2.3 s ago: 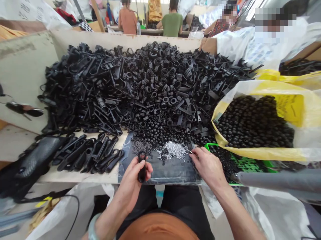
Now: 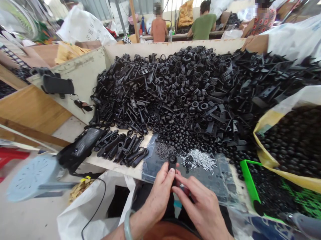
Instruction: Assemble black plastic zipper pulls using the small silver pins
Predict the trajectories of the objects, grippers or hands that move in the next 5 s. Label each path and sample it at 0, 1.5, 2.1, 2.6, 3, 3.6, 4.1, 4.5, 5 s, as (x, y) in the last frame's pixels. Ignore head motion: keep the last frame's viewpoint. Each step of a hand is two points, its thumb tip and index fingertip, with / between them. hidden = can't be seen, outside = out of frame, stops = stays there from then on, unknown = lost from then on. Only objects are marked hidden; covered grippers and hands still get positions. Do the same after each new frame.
black plastic pull with ring end: (172, 169) (172, 168) (121, 151) hidden hidden hidden hidden hidden hidden
black plastic pull with ring end: hidden hidden hidden (99, 171) (113, 172) (136, 172) (157, 173) (158, 172) (164, 173)
small black-handled metal pick tool: (185, 190) hidden hidden hidden hidden (162, 119) (187, 151) (180, 139) (190, 160)
flat black plastic cover plate: (174, 178) (171, 171) hidden hidden hidden hidden hidden hidden hidden
left hand: (176, 169)/(179, 168) (170, 173)/(176, 170) (136, 155)/(138, 147) (131, 159)/(136, 150) (121, 150)/(121, 140) (135, 151)/(136, 141) (163, 158)/(163, 157) (161, 159)/(165, 162) (168, 160)/(171, 164)
right hand: (179, 185)/(175, 174) (170, 167)/(170, 166) (162, 147)/(160, 148) (138, 146)/(140, 144) (125, 138)/(123, 135) (166, 125)/(164, 127) (181, 148)/(180, 148) (176, 140)/(174, 139) (179, 160)/(178, 162)

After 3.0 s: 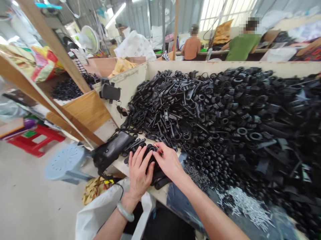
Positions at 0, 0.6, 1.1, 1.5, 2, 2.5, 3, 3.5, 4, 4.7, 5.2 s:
black plastic pull with ring end: (142, 185) (167, 195) (194, 207) (194, 205) (204, 211) outside outside (219, 239) outside outside outside
small black-handled metal pick tool: hidden (203, 140) (231, 187) (221, 168) (239, 203) outside outside outside outside outside outside
ribbed black plastic ring: hidden hidden hidden hidden (219, 202) (236, 235) (228, 233) (225, 232) outside outside outside
left hand: (150, 161)/(152, 151) (172, 170)/(172, 159) (206, 191)/(199, 185) (202, 191)/(202, 193) (212, 196)/(211, 199) (224, 223)/(226, 227) (230, 235)/(234, 232) (226, 238)/(233, 237) outside outside outside
right hand: (157, 150)/(155, 145) (209, 149)/(203, 149) (223, 181)/(220, 180) (216, 168)/(211, 165) (228, 201)/(222, 201) outside/(233, 233) outside/(230, 230) outside/(229, 226) outside outside outside

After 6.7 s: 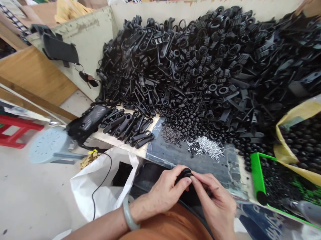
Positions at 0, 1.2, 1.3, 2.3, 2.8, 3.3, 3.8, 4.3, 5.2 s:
black plastic pull with ring end: (182, 177) (172, 174) (172, 175) (166, 177) (166, 174) (166, 171) (146, 150) (157, 150) (159, 150)
small black-handled metal pick tool: hidden hidden hidden hidden hidden hidden (176, 154) (182, 157) (190, 149)
ribbed black plastic ring: (187, 173) (177, 164) (177, 164) (170, 175) (170, 171) (170, 168) (150, 144) (161, 145) (161, 144)
left hand: (190, 179)/(193, 177) (183, 179)/(183, 171) (182, 178)/(182, 171) (175, 185)/(180, 176) (175, 182)/(176, 177) (177, 177)/(174, 172) (153, 148)/(152, 148) (167, 149)/(164, 154) (172, 148)/(168, 154)
right hand: (193, 180)/(191, 175) (182, 160)/(175, 155) (181, 161)/(174, 156) (175, 172)/(167, 169) (177, 170)/(168, 167) (175, 166)/(167, 163) (171, 150)/(171, 153) (175, 152)/(172, 155) (183, 144)/(180, 147)

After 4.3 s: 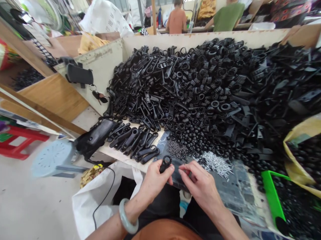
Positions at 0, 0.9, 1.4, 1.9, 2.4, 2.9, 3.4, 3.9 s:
black plastic pull with ring end: (164, 166) (165, 167) (171, 172) (174, 175) (182, 186) (184, 180) (181, 180) (176, 176)
small black-handled metal pick tool: (190, 175) (198, 166) (203, 180) (201, 186) (211, 186) (204, 187) (202, 194) (196, 184)
ribbed black plastic ring: (167, 161) (168, 160) (173, 165) (175, 167) (185, 172) (187, 172) (185, 172) (180, 170)
left hand: (174, 165)/(171, 171) (180, 165)/(175, 171) (186, 172)/(183, 177) (187, 174)/(180, 181) (192, 183)/(192, 185) (188, 198)/(189, 185) (187, 191)/(186, 184) (184, 174)/(184, 178)
right hand: (182, 170)/(179, 172) (189, 160)/(187, 163) (188, 173)/(185, 174) (188, 179)/(185, 175) (197, 179)/(195, 178) (192, 181)/(189, 180) (193, 185)/(185, 183) (196, 186)/(185, 171)

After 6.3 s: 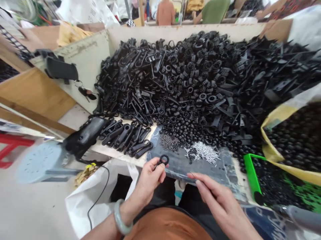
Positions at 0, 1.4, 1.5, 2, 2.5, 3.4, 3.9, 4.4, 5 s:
black plastic pull with ring end: (160, 165) (161, 162) (168, 164) (173, 163) (171, 156) (177, 161) (175, 160) (180, 173) (178, 175)
small black-handled metal pick tool: hidden hidden (224, 113) hidden hidden (189, 179) hidden hidden hidden
ribbed black plastic ring: (164, 159) (164, 152) (172, 153) (174, 152) (172, 147) (174, 152) (175, 151) (186, 166) (185, 169)
flat black plastic cover plate: hidden (216, 122) (216, 122) (225, 134) (188, 159) (180, 166) (178, 170) (176, 175) (173, 178)
left hand: (167, 163)/(166, 168) (166, 154)/(167, 160) (173, 156)/(175, 160) (180, 157)/(179, 156) (187, 158)/(176, 147) (185, 162)/(182, 159) (182, 158)/(180, 160) (184, 179)/(187, 170) (180, 179)/(187, 174)
right hand: (199, 184)/(190, 178) (226, 117)/(226, 117) (220, 116)/(223, 111) (230, 127)/(228, 123) (191, 163)/(187, 157) (186, 178)/(180, 167) (180, 177)/(177, 165) (181, 173)/(176, 164) (181, 174)/(176, 166)

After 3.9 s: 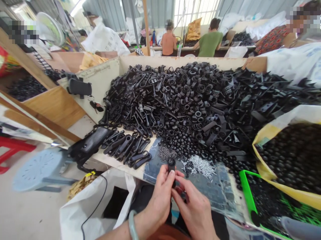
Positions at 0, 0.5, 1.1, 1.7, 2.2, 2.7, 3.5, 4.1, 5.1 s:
black plastic pull with ring end: (171, 171) (175, 184) (173, 186) (173, 189) (167, 179) (130, 146) hidden hidden hidden
small black-handled metal pick tool: hidden hidden hidden hidden hidden (177, 156) (180, 167) (186, 168) (184, 161)
ribbed black plastic ring: (172, 162) (180, 178) (180, 180) (179, 185) (172, 169) hidden hidden hidden hidden
flat black plastic cover plate: (174, 181) (172, 186) (169, 190) (169, 191) (166, 183) (129, 148) hidden hidden hidden
left hand: (177, 170)/(176, 172) (178, 190)/(182, 182) (175, 190)/(182, 186) (183, 197)/(186, 180) (165, 186)/(167, 172) (134, 150)/(138, 145) (156, 165)/(156, 165) (162, 165)/(162, 168) (158, 134)/(157, 135)
right hand: (175, 189)/(173, 176) (175, 184)/(171, 175) (175, 185)/(172, 177) (175, 191)/(171, 184) (168, 175)/(168, 169) (170, 151)/(168, 150) (176, 163)/(174, 162) (183, 164)/(180, 162) (180, 156)/(176, 156)

